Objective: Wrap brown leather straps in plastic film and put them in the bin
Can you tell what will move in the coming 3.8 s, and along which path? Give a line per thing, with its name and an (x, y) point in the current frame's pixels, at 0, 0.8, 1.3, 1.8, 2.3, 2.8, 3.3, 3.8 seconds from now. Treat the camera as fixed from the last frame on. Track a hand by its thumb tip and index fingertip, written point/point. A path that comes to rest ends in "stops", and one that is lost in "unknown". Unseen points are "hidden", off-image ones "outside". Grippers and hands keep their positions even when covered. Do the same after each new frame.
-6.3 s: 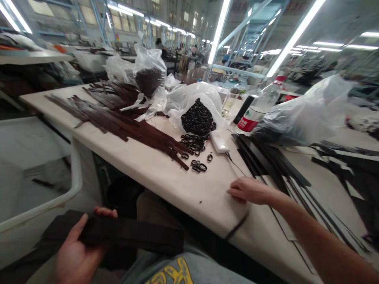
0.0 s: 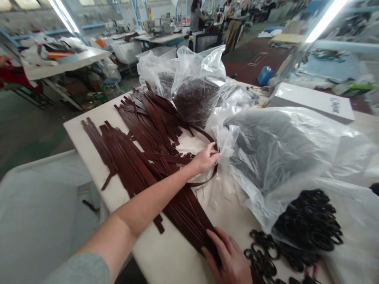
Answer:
small bunch of brown leather straps: (208, 162) (210, 166) (208, 175) (218, 173) (200, 154) (197, 144) (193, 138) (193, 144)
pile of small brown leather loops: hidden (197, 159) (197, 159) (202, 157) (215, 176) (226, 211) (219, 217) (233, 207)
left hand: (212, 152)/(213, 146) (201, 191)/(196, 161) (204, 187)/(200, 183) (213, 185)/(212, 179) (193, 162)/(194, 155) (189, 150)/(191, 144) (181, 141)/(183, 138) (185, 150)/(184, 146)
right hand: (208, 247)/(209, 231) (212, 246)/(209, 232) (223, 241)/(214, 224) (177, 161)/(176, 149) (184, 162)/(183, 160) (212, 183)/(210, 171) (203, 187)/(200, 177) (173, 172)/(173, 172)

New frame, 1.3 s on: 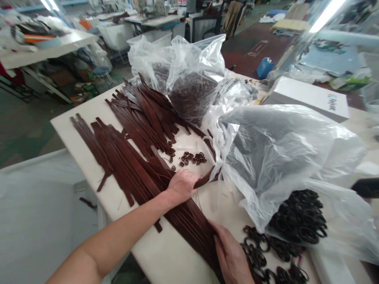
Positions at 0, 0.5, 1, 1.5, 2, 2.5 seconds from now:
small bunch of brown leather straps: (204, 175) (214, 177) (196, 156) (194, 145) (190, 137) (189, 143)
pile of small brown leather loops: (192, 159) (198, 156) (211, 175) (221, 208) (214, 214) (227, 204)
left hand: (200, 186)/(197, 182) (209, 186)/(208, 180) (189, 163)/(190, 156) (185, 150)/(187, 144) (177, 140)/(179, 136) (181, 150)/(180, 145)
right hand: (217, 236)/(209, 221) (173, 160)/(172, 147) (180, 160)/(179, 158) (208, 182)/(206, 171) (199, 186)/(196, 177) (170, 171)/(169, 171)

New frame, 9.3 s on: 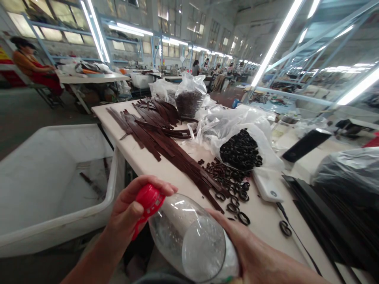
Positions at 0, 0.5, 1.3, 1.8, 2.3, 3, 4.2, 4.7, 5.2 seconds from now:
clear water bottle with red label: (189, 237) (190, 230) (179, 200) hidden hidden (209, 209) (208, 214) stops
red bottle cap: (148, 197) (152, 186) (148, 191) (135, 175) (121, 159) hidden hidden hidden hidden
left hand: (141, 201)/(157, 182) (137, 181)/(158, 172) (134, 188)/(145, 181) unknown

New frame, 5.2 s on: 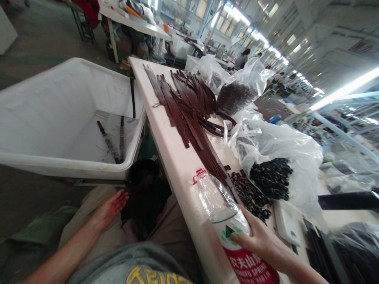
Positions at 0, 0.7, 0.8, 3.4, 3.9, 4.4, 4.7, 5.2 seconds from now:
clear water bottle with red label: (232, 233) (231, 231) (231, 231) hidden hidden outside outside outside
left hand: (121, 196)/(124, 193) (121, 195)/(124, 192) (121, 195)/(124, 192) (199, 181)/(198, 159) (192, 179)/(193, 161) (192, 180)/(192, 160) (194, 182)/(194, 161) (184, 160)/(183, 157)

